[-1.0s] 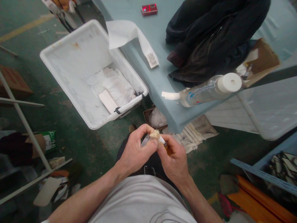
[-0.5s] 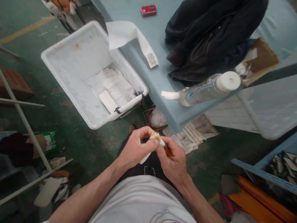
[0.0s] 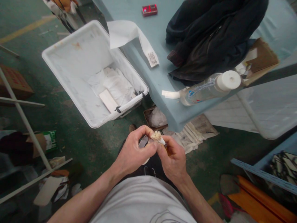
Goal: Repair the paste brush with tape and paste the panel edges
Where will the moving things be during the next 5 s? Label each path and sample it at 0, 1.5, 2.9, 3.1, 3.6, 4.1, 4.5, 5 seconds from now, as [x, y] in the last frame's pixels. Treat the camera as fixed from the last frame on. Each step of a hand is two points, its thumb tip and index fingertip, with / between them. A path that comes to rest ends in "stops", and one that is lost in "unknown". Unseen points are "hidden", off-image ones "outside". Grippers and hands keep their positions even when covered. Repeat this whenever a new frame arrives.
yellow-handled paste brush: [163, 143] [163, 142] [162, 151] [162, 150] [162, 148] [163, 147] [164, 145] [161, 144]
white tape roll: [144, 152] [148, 153] [138, 168] [137, 169] [137, 171] [140, 169] [142, 166] [139, 163]
left hand: [155, 143]/[154, 143] [160, 146]/[158, 139] [167, 152]/[158, 162] [166, 151]/[158, 161] [164, 150]/[158, 160] [158, 148]/[158, 159] [158, 147]/[157, 157] [160, 143]/[157, 157]
right hand: [155, 142]/[154, 143] [158, 138]/[157, 142] [160, 146]/[159, 153] [160, 146]/[159, 153] [158, 146]/[158, 153] [159, 146]/[159, 151] [160, 144]/[160, 150] [157, 142]/[155, 150]

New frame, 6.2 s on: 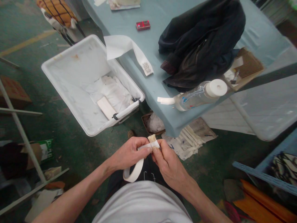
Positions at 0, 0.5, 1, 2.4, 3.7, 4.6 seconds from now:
yellow-handled paste brush: [156, 147] [155, 146] [154, 147] [150, 150] [148, 157] [157, 155]
white tape roll: [133, 169] [135, 168] [132, 170] [128, 169] [124, 178] [116, 169]
left hand: [154, 151]/[150, 156] [153, 147]/[146, 155] [152, 148]/[144, 156] [148, 152]/[142, 158] [149, 156]/[141, 164] [141, 140]/[141, 146]
right hand: [154, 146]/[152, 152] [154, 147]/[152, 151] [153, 149]/[150, 151] [151, 154]/[148, 157] [149, 160]/[147, 161] [156, 142]/[150, 149]

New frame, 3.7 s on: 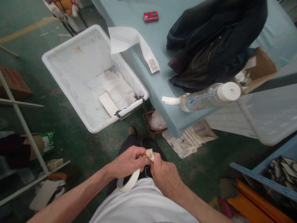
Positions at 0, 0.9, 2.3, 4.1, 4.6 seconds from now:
yellow-handled paste brush: [151, 157] [164, 160] [153, 147] [269, 96] [265, 71]
white tape roll: [128, 180] [122, 174] [128, 146] [251, 91] [259, 70]
left hand: [154, 159]/[145, 166] [149, 145]/[147, 149] [144, 113]/[145, 123] unknown
right hand: [152, 161]/[150, 162] [164, 147]/[156, 153] [130, 143]/[137, 139] [261, 90]/[253, 98] [261, 69]/[258, 74]

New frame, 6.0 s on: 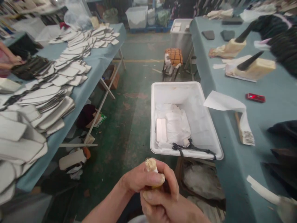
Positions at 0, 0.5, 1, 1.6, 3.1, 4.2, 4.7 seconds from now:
yellow-handled paste brush: [153, 172] [180, 192] [159, 163] [105, 129] [111, 60] [147, 33] [152, 24]
left hand: [165, 178]/[176, 197] [231, 206]/outside [180, 164]/[170, 179] [103, 124]/[111, 114] [107, 49]/[109, 54] [148, 26]/[147, 31] [153, 16]/[153, 20]
right hand: [139, 194]/[148, 209] [165, 217]/outside [155, 173]/[149, 172] [106, 133]/[107, 130] [111, 64]/[114, 72] [146, 32]/[142, 44] [151, 26]/[148, 31]

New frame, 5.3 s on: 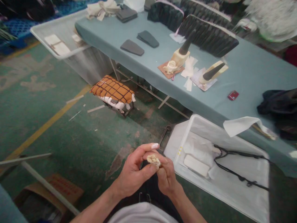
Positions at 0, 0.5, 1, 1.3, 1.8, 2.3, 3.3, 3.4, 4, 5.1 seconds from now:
yellow-handled paste brush: [155, 162] [171, 117] [181, 96] [178, 85] [166, 79] [158, 81] [150, 85] [151, 84] [164, 84] [165, 77]
left hand: [156, 164]/[156, 147] [167, 116]/[166, 116] [181, 86]/[177, 90] [178, 73]/[174, 78] [166, 67]/[161, 72] [158, 66]/[154, 72] [147, 72]/[145, 78] [149, 70]/[146, 77] [160, 67]/[159, 73] [153, 70]/[152, 69]
right hand: [160, 170]/[142, 163] [172, 119]/[167, 125] [177, 101]/[175, 107] [174, 90]/[172, 97] [163, 86]/[163, 92] [156, 88]/[155, 97] [148, 91]/[148, 98] [148, 90]/[148, 100] [163, 84]/[164, 91] [165, 82]/[165, 89]

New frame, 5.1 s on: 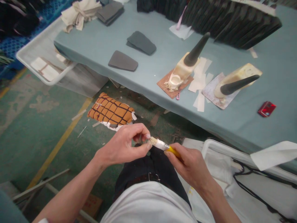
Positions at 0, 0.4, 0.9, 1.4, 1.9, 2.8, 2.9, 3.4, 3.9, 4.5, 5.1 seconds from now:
yellow-handled paste brush: [166, 147] [162, 147] [158, 150] [156, 155] [166, 163] [160, 174] [160, 174] [155, 171] [160, 163] [156, 157] [156, 152]
left hand: [147, 144]/[146, 142] [146, 143]/[142, 144] [141, 145]/[140, 144] [137, 148]/[139, 152] [119, 137]/[120, 140] [140, 164]/[143, 168] [140, 164]/[143, 168] [131, 156]/[132, 165] [134, 157]/[136, 159] [141, 151]/[141, 152] [138, 145]/[139, 150]
right hand: [167, 151]/[168, 156] [163, 151]/[165, 153] [160, 154]/[161, 155] [158, 160]/[160, 159] [163, 170]/[167, 171] [161, 182]/[163, 177] [161, 182]/[163, 177] [157, 177]/[160, 175] [157, 168]/[157, 174] [158, 162]/[159, 163] [156, 157]/[159, 157]

